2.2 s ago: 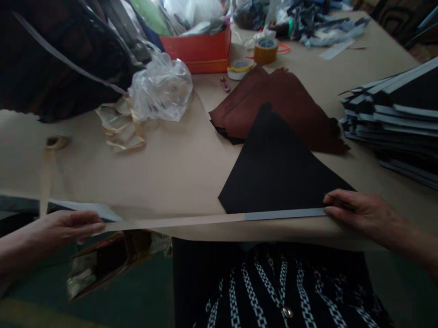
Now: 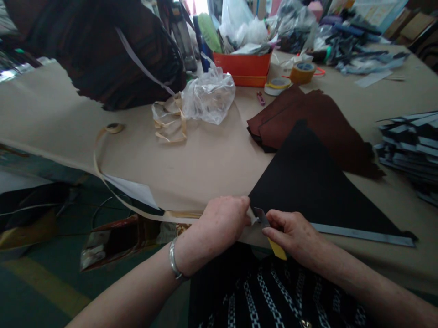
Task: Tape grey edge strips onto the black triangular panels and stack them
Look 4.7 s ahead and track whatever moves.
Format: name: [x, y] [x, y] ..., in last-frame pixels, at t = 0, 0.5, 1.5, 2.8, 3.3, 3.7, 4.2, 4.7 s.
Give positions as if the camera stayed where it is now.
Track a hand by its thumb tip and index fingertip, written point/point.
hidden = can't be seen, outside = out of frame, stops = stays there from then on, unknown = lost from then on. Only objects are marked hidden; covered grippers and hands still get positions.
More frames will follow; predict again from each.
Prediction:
black triangular fabric panel: [312, 184] [312, 184] [312, 184] [312, 184] [309, 196] [312, 222] [318, 229] [339, 245]
long grey tape strip unwinding from a roll: [179, 220] [178, 222] [166, 217] [169, 214] [206, 214] [204, 211] [213, 208] [217, 210]
yellow-handled knife: [271, 237] [271, 236] [272, 238] [390, 191] [366, 198] [371, 201] [381, 206] [393, 213]
left hand: [245, 217]/[244, 217] [244, 219]/[245, 220] [246, 215]/[243, 221] [245, 210]/[238, 220] [259, 203]/[256, 213] [268, 197]/[263, 205] [279, 204]/[273, 212] [310, 218]/[299, 226]
right hand: [266, 230]/[273, 236] [267, 229]/[277, 236] [265, 230]/[273, 237] [376, 190]/[369, 194] [355, 206]/[353, 210] [378, 306]/[379, 310] [364, 217]/[350, 202] [364, 221]/[348, 215]

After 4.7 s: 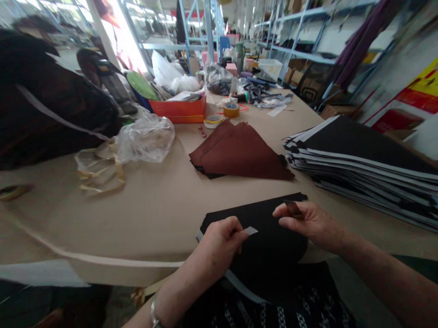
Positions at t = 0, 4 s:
yellow-handled knife: [293, 210] [254, 188]
right hand: [279, 223]/[273, 221] [253, 195]/[252, 199]

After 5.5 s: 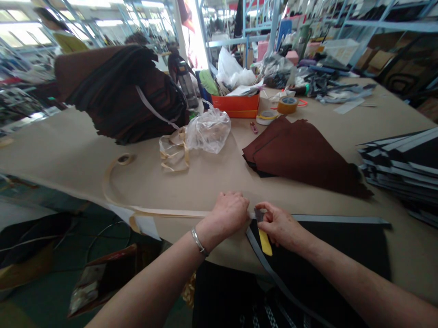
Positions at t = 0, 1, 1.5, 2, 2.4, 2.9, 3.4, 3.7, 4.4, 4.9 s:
black triangular fabric panel: [335, 260] [335, 260] [396, 233] outside outside stops
black triangular panel with brown back: [306, 157] [306, 157] [306, 157] [306, 157] [306, 157] [295, 154] [292, 132] [345, 205] [337, 222] [332, 219]
long grey tape strip unwinding from a roll: [181, 213] [194, 218] [238, 199] [238, 198] [238, 199] [240, 199] [193, 215] [186, 216] [216, 210] [209, 219]
yellow-handled knife: [264, 233] [434, 317] outside outside [335, 133] [317, 130] [332, 111] [412, 191] [369, 172] [363, 173]
left hand: [246, 213]/[244, 211] [241, 204]/[234, 207] [242, 204]/[234, 204] [241, 205]/[233, 205] [240, 205]/[232, 206] [241, 204]/[235, 208] [237, 202]/[232, 207] [238, 195]/[232, 203] [287, 212]/[279, 216] [272, 215]/[265, 221]
right hand: [262, 227]/[254, 211] [410, 311]/[386, 294] outside outside [332, 142]/[332, 140] [312, 138]/[315, 135] [318, 126]/[315, 123] [383, 196]/[381, 199] [350, 179]/[351, 177] [353, 178]/[352, 176]

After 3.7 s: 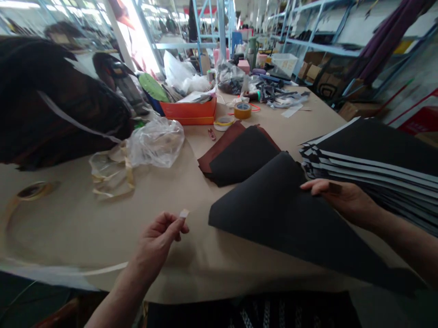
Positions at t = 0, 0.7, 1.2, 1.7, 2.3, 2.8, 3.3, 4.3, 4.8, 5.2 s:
black triangular panel with brown back: [287, 210] [291, 220] [287, 218] [267, 207] [276, 209] stops
long grey tape strip unwinding from a roll: [106, 270] [158, 244] [148, 259] [151, 262] [175, 260] [280, 252] [283, 244] [285, 244] [258, 248] [223, 249]
yellow-handled knife: [332, 188] [309, 171] [304, 172] [276, 164] [283, 235] [316, 235] [373, 236] [370, 233] [339, 243] [336, 245]
left hand: [186, 220]/[182, 228] [242, 224]/[236, 231] [228, 232]/[221, 241] [241, 258]/[235, 271] [261, 260]/[254, 270] [260, 259]/[249, 269] [246, 244]/[234, 254] [250, 242]/[235, 252] [224, 248]/[213, 258] [160, 247]/[150, 258]
right hand: [314, 195]/[314, 197] [296, 178]/[297, 176] [297, 177]/[297, 175] [273, 169]/[273, 170] [269, 252]/[266, 245] [309, 245]/[314, 250] [360, 244]/[365, 250] [354, 240]/[359, 245] [326, 248]/[326, 251] [321, 249]/[325, 250]

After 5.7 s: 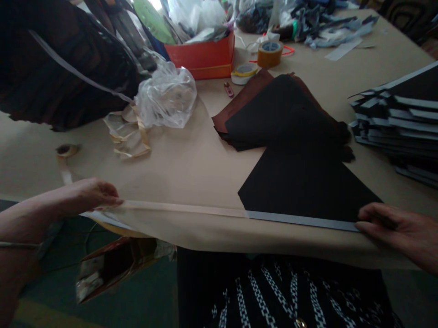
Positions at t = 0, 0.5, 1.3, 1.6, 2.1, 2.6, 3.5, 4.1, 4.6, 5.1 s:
black triangular panel with brown back: [302, 180] [302, 180] [302, 180] [302, 180] [302, 180] [302, 180] [301, 209] [307, 229] stops
long grey tape strip unwinding from a roll: [205, 210] [186, 207] [153, 208] [150, 224] [148, 222] [146, 212] [170, 217] [172, 210] [180, 217] [294, 193]
yellow-handled knife: [382, 220] [302, 218] [265, 210] [264, 227] [261, 234] [264, 238] [371, 231] [407, 254] [312, 206] [364, 164]
left hand: [128, 197]/[114, 208] [120, 197]/[110, 208] [234, 212]/[233, 212] [232, 209]/[232, 212] [231, 210]/[228, 213] [249, 222]/[239, 236] [250, 217]/[245, 227] [267, 224]/[256, 235] [286, 224]/[276, 234] [267, 208]/[253, 216]
right hand: [358, 225]/[361, 226] [288, 232]/[283, 237] [260, 215]/[267, 227] [255, 218]/[253, 215] [256, 223]/[245, 210] [259, 223]/[246, 203] [364, 227]/[367, 231] [380, 263]/[397, 272] [298, 223]/[303, 227] [347, 173]/[352, 178]

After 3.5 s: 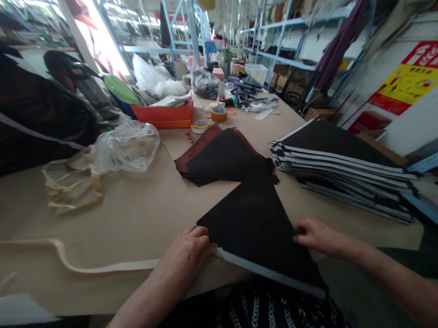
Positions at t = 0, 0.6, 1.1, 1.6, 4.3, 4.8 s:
black triangular panel with brown back: [257, 228] [259, 242] stops
long grey tape strip unwinding from a roll: [127, 266] [131, 253] [139, 259] [243, 214] [157, 250] [144, 253]
yellow-handled knife: [298, 231] [311, 240] [253, 221] [280, 185] [285, 177] [232, 197]
left hand: [212, 244]/[208, 257] [223, 245]/[215, 259] [237, 241]/[231, 253] [224, 231]/[212, 242] unknown
right hand: [294, 230]/[298, 233] [301, 253]/[311, 256] [245, 237]/[249, 239] [273, 192]/[277, 196] [283, 183]/[283, 184] [227, 206]/[228, 214]

